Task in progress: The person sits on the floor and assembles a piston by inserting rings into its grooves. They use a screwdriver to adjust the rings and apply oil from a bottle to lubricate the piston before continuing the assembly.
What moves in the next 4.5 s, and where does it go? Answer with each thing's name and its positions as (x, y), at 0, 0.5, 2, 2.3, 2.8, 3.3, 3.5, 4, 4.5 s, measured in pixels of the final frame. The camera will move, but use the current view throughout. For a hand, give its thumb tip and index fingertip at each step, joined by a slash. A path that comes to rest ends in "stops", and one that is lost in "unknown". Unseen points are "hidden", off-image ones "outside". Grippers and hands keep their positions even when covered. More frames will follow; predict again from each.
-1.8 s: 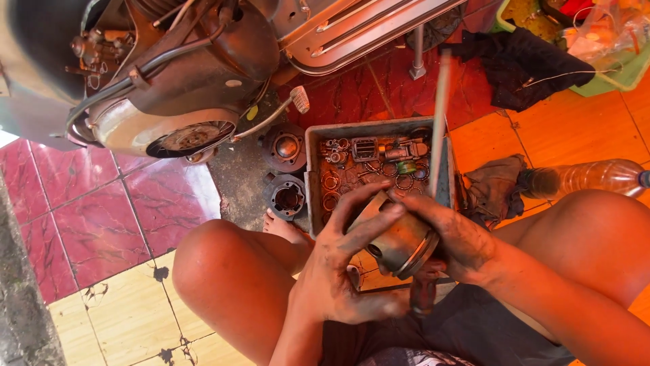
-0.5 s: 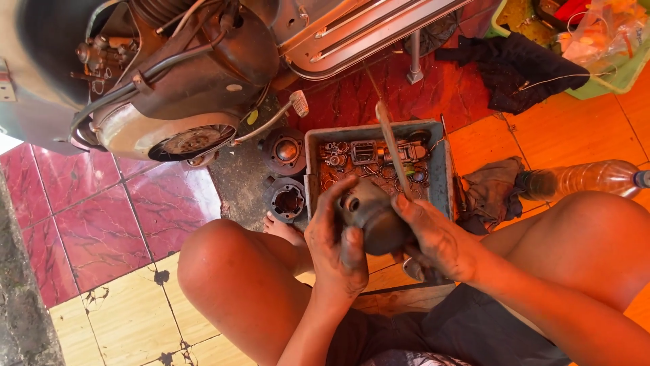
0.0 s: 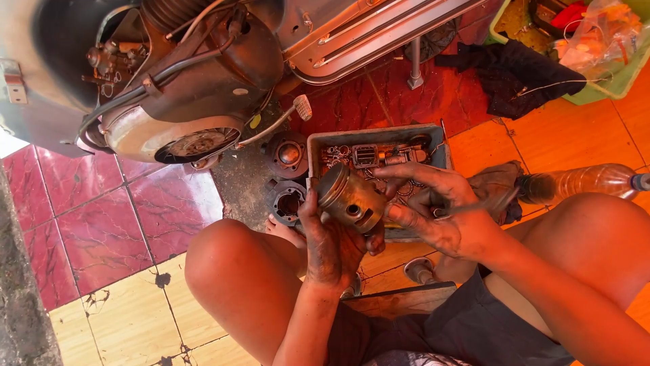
metal piston with rings: (351, 198) (352, 211) (364, 246) (367, 253) (367, 251) (359, 229) (368, 222) (311, 207) (312, 213)
long screwdriver: (469, 209) (424, 200) (407, 261) (429, 287) (429, 258) (417, 218) (426, 192) (420, 220) (425, 225)
left hand: (304, 188)/(372, 191) (326, 206)/(341, 170) (362, 242)/(357, 238) (371, 257)/(363, 241) (372, 255)/(369, 224) (364, 230)/(356, 188) (359, 221)/(359, 175) (292, 201)/(306, 161) (315, 211)/(312, 172)
right hand: (385, 215)/(376, 180) (378, 215)/(369, 179) (386, 257)/(363, 222) (395, 280)/(376, 233) (386, 256)/(368, 234) (388, 231)/(355, 200) (406, 216)/(378, 171) (462, 242)/(417, 210) (463, 256)/(427, 216)

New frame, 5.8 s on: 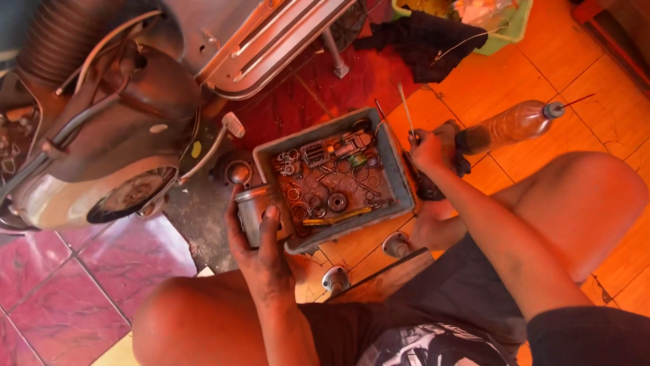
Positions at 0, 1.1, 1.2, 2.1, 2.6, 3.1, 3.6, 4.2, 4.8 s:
metal piston with rings: (260, 213) (399, 249) (394, 253) (318, 230) (320, 219) (324, 201) (308, 206) (316, 209) (318, 215)
long screwdriver: (411, 127) (384, 122) stops
plastic oil bottle with red spout: (508, 126) (508, 126) (508, 126) (508, 126) (506, 105) (468, 114) (428, 168) (416, 173) (411, 174)
left hand: (271, 206)/(237, 186) (371, 285)/(359, 215) (377, 306)/(354, 228) (300, 226)/(299, 188) (291, 210)/(312, 186) (301, 200)/(308, 175) (304, 197)/(297, 179) (313, 199)/(300, 197) (300, 202)/(318, 186)
right hand: (409, 134)/(407, 136) (405, 279)/(380, 214) (407, 279)/(375, 220) (431, 254)/(400, 209) (485, 102)/(535, 88) (478, 102)/(458, 75) (467, 200)/(425, 136) (460, 212)/(420, 150) (463, 215)/(423, 151)

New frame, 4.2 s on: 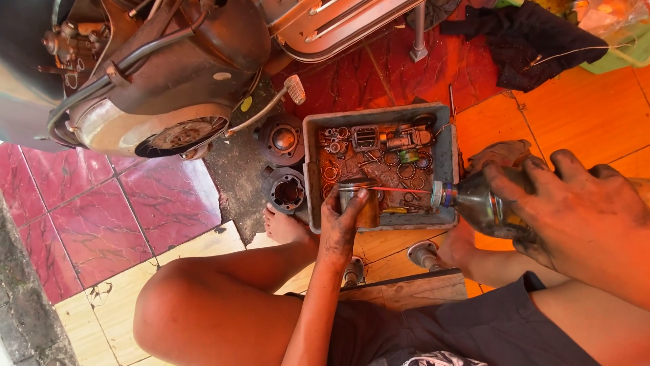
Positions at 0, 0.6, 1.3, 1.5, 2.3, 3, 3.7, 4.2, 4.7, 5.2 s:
metal piston with rings: (361, 203) (363, 211) (365, 217) (367, 213) (399, 230) (440, 276) (442, 272) (440, 262) (448, 261) (450, 253)
plastic oil bottle with red spout: (496, 201) (497, 203) (496, 197) (529, 176) (614, 171) stops
left hand: (362, 192)/(345, 184) (349, 193)/(369, 180) (355, 189)/(378, 190) (346, 191)/(370, 183) (368, 213)/(389, 196) (409, 293)/(411, 234) (417, 293)/(416, 230) (408, 281)/(412, 216) (421, 312)/(407, 222) (420, 286)/(414, 210)
right hand: (520, 253)/(497, 173) (523, 257)/(500, 175) (521, 246)/(496, 175) (524, 207)/(537, 147) (564, 175)/(628, 193) (439, 303)/(438, 237) (444, 318)/(449, 255) (452, 268)/(443, 225) (476, 252)/(446, 228) (457, 264)/(449, 222)

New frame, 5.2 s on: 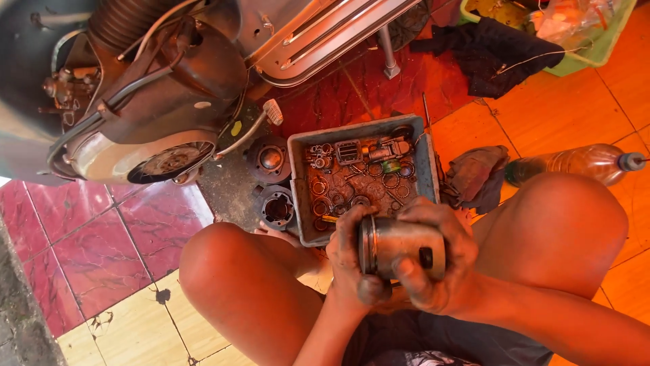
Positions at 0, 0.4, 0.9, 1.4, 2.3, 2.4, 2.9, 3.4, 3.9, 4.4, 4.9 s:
metal piston with rings: (402, 248) (388, 239) (386, 227) (388, 230) (398, 238) (406, 241) (409, 248) (414, 251) (403, 238) (394, 241) (417, 228)
left hand: (374, 280)/(373, 212) (356, 262)/(364, 210) (363, 251)/(360, 205) (367, 253)/(357, 207) (357, 254)/(364, 226) (358, 254)/(369, 240) (375, 259)/(373, 262) (372, 266)/(373, 263) (376, 264)/(371, 206) (364, 260)/(371, 210) (379, 239)/(367, 212)
right hand: (404, 257)/(402, 221) (392, 233)/(388, 219) (390, 217)/(379, 201) (385, 220)/(383, 208) (392, 235)/(385, 213) (397, 230)/(384, 218) (390, 228)/(381, 233) (393, 233)/(381, 240) (406, 234)/(401, 209) (399, 254)/(403, 222) (404, 254)/(434, 218)

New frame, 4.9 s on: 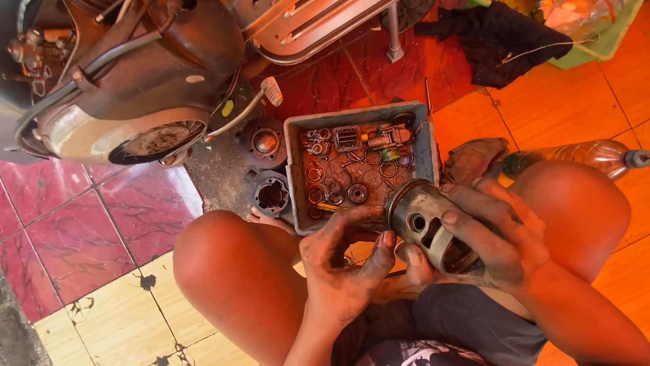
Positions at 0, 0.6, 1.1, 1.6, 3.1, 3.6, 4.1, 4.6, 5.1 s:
metal piston with rings: (432, 227) (438, 262) (451, 296) (433, 258) (427, 235) (412, 244) (418, 231) (429, 225) (446, 242)
left hand: (391, 237)/(378, 208) (399, 251)/(394, 229) (422, 285)/(431, 236) (392, 261)/(396, 217) (410, 287)/(373, 213) (372, 271)/(374, 216) (380, 251)/(383, 202) (386, 247)/(388, 202) (411, 267)/(414, 255)
right hand: (414, 253)/(453, 217) (414, 305)/(449, 266) (427, 340)/(457, 308) (409, 303)/(436, 229) (446, 234)/(423, 204) (416, 249)/(404, 210) (418, 234)/(409, 201) (418, 233)/(416, 202) (435, 203)/(400, 203)

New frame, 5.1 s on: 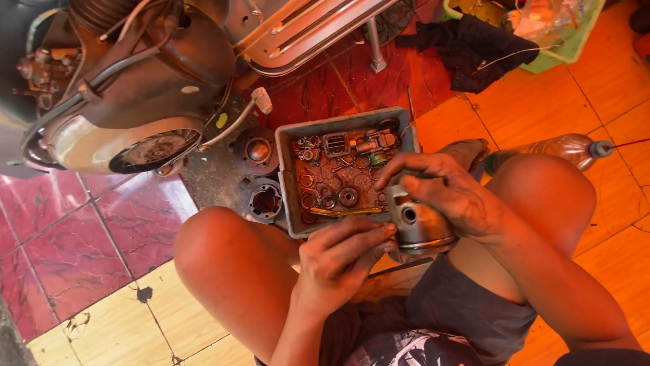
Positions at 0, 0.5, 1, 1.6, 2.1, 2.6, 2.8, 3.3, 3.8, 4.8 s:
metal piston with rings: (419, 219) (421, 226) (421, 219) (413, 212) (399, 189) (401, 175) (405, 175) (413, 160) (416, 172) (389, 249)
left hand: (391, 244)/(392, 233) (402, 267)/(390, 250) (407, 259)/(399, 246) (394, 255)/(394, 233) (380, 216)/(380, 211) (380, 204)/(371, 187) (383, 202)/(372, 192) (385, 200)/(374, 174) (385, 214)/(384, 199) (358, 298)/(356, 220)
right hand: (406, 182)/(380, 189) (394, 211)/(376, 214) (397, 200)/(382, 208) (388, 184)/(374, 196) (381, 156)/(368, 160) (407, 138)/(380, 143) (407, 142)/(381, 146) (441, 124)/(390, 122) (422, 143)/(404, 126) (393, 250)/(379, 211)

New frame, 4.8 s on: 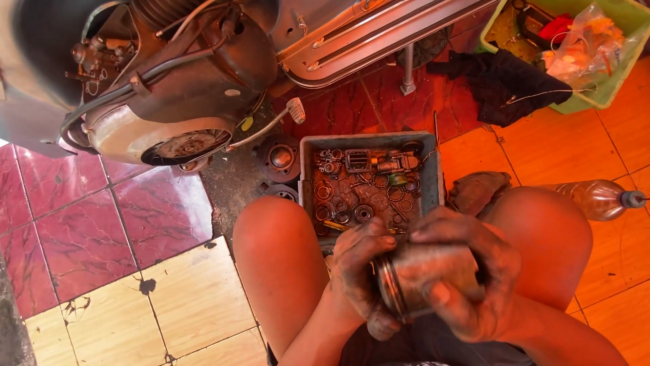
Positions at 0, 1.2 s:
metal piston with rings: (427, 279) (418, 239)
left hand: (391, 326)/(390, 243) (360, 253)/(361, 215)
right hand: (435, 281)/(417, 237) (411, 285)/(452, 241)

